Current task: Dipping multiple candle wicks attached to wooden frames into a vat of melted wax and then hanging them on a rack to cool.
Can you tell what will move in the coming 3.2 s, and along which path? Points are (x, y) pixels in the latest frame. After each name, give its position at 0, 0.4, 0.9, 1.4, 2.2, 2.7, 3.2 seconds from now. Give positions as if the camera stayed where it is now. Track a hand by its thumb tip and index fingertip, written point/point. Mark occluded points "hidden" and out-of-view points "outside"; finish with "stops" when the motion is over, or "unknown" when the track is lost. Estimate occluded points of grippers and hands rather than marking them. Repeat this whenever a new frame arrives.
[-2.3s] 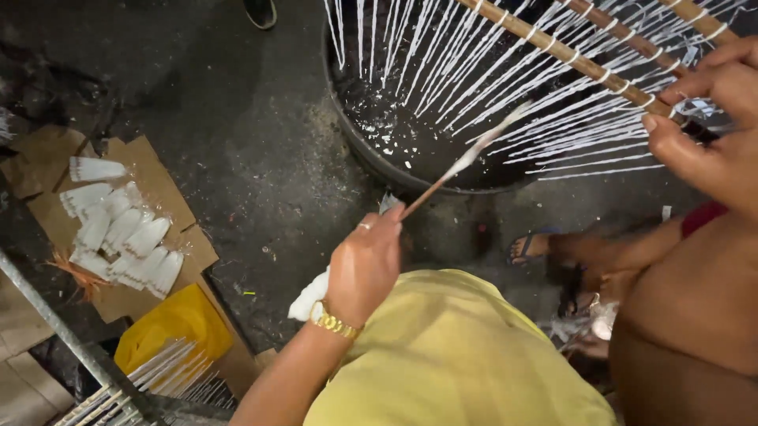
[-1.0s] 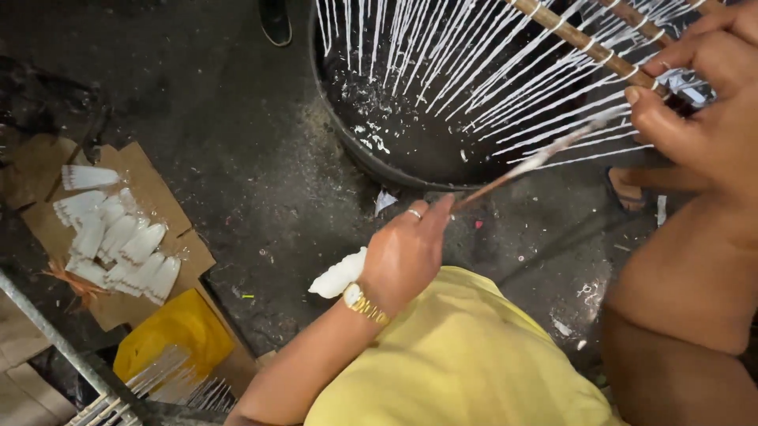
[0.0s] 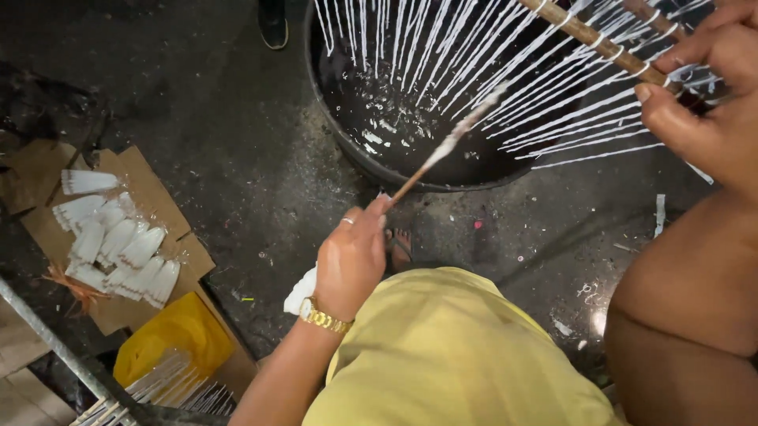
wax-coated wooden stick: (410, 185) (419, 173) (416, 206) (456, 164) (402, 190) (417, 129) (392, 164)
left hand: (377, 221)/(385, 195) (395, 201)/(400, 183) (386, 235)/(396, 217) (431, 195)/(440, 165) (370, 234)/(379, 212) (396, 162)/(397, 142) (374, 194)/(379, 183)
right hand: (651, 81)/(671, 58) (658, 86)/(680, 64) (653, 85)/(671, 68) (636, 83)/(656, 67) (648, 77)/(669, 55) (643, 83)/(663, 64) (658, 90)/(677, 60)

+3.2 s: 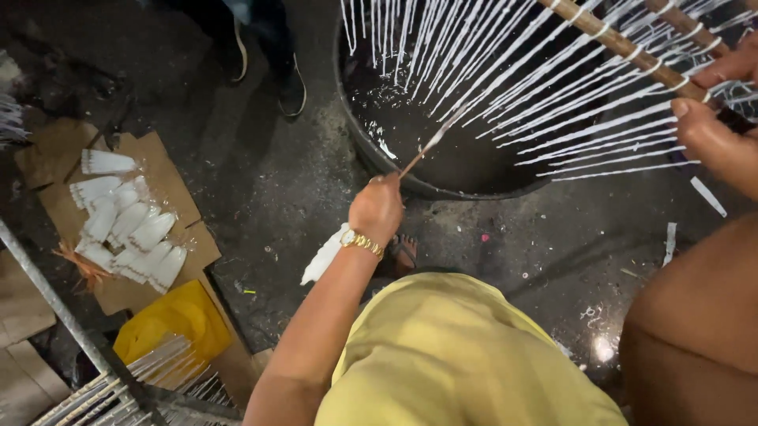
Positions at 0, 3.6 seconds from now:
wax-coated wooden stick: (410, 166) (253, 345)
bunch of wooden rods with wicks: (568, 53) (329, 72)
left hand: (390, 193)/(395, 184) (239, 379)/(248, 354)
right hand: (678, 113)/(698, 84) (463, 76)/(456, 64)

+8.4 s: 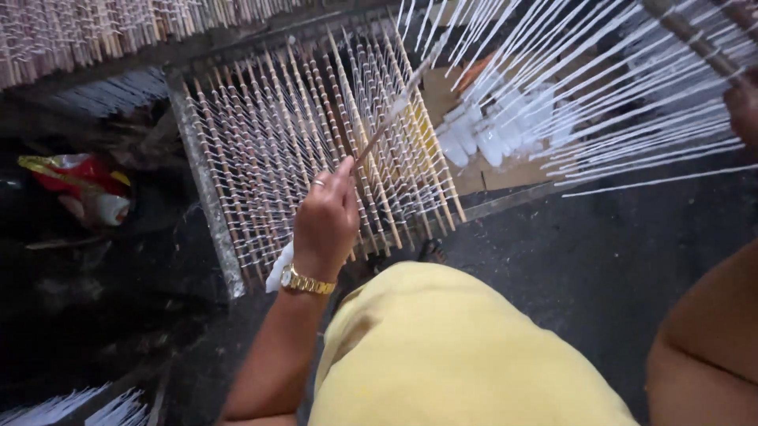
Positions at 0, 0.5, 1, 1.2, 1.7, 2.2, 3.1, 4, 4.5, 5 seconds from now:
wax-coated wooden stick: (361, 157) (361, 101) (342, 174) (319, 195) (301, 225) (278, 231) (271, 216) (498, 142) (570, 151) (592, 145)
bunch of wooden rods with wicks: hidden hidden hidden (622, 69) (504, 72) (447, 87) (436, 105) (430, 108) stops
left hand: (350, 187)/(351, 159) (357, 123)/(357, 102) (338, 186)/(340, 185) (311, 210)/(316, 207) (295, 246)/(295, 232) (274, 254)/(272, 240) (262, 238)/(263, 225) (491, 167)/(489, 158) (574, 165)/(564, 154) (597, 156)/(585, 148)

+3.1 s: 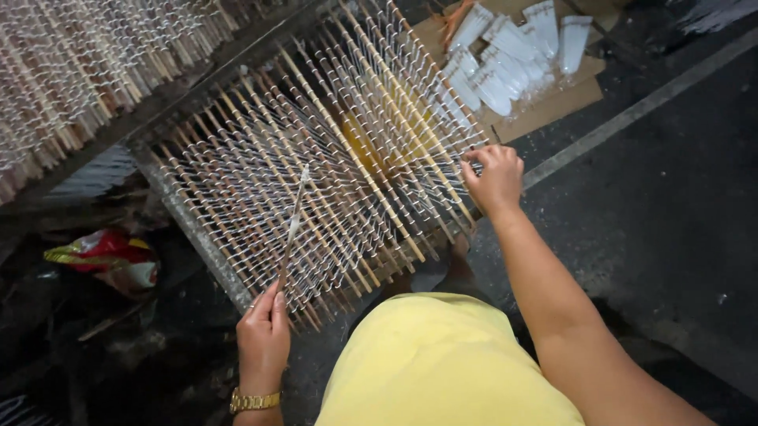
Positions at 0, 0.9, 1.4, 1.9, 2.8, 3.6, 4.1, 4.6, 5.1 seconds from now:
wax-coated wooden stick: (283, 272) (505, 127) (595, 110) (622, 95) (609, 103) (633, 62) outside outside outside
bunch of wooden rods with wicks: hidden hidden outside outside outside outside (726, 136) (667, 283) (611, 379)
left hand: (280, 300)/(278, 282) (504, 162)/(499, 149) (605, 128)/(588, 115) (631, 110)/(614, 100) (621, 121)/(601, 110) (617, 119)/(651, 96) (709, 235)/outside (663, 368)/(730, 358) outside
right hand: (462, 162)/(466, 160) outside outside outside outside outside outside outside outside

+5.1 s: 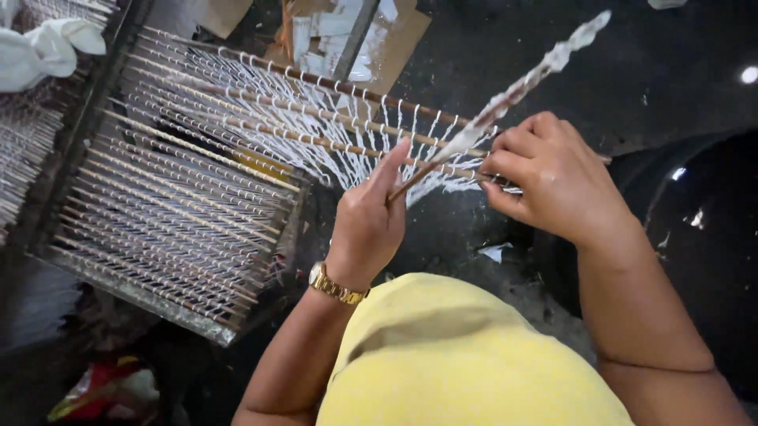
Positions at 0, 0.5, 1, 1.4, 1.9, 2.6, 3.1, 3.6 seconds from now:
wax-coated wooden stick: (444, 155) (460, 205) (461, 233) (297, 116) (341, 100) (466, 126) (498, 190) (718, 194)
bunch of wooden rods with wicks: (349, 122) (351, 134) (354, 130) (394, 165) (407, 205) (501, 235) (718, 263) hidden
left hand: (400, 181)/(406, 142) (395, 219)/(422, 188) (390, 231)/(418, 195) (293, 165)/(311, 140) (311, 126)/(320, 104) (408, 120)/(436, 89) (478, 199)/(490, 186) (695, 202)/(709, 188)
right hand: (487, 179)/(489, 171) (462, 215)/(466, 203) (450, 218)/(457, 216) (475, 249)/(478, 241) (511, 296)/(512, 287) (569, 367)/(579, 366) outside unknown

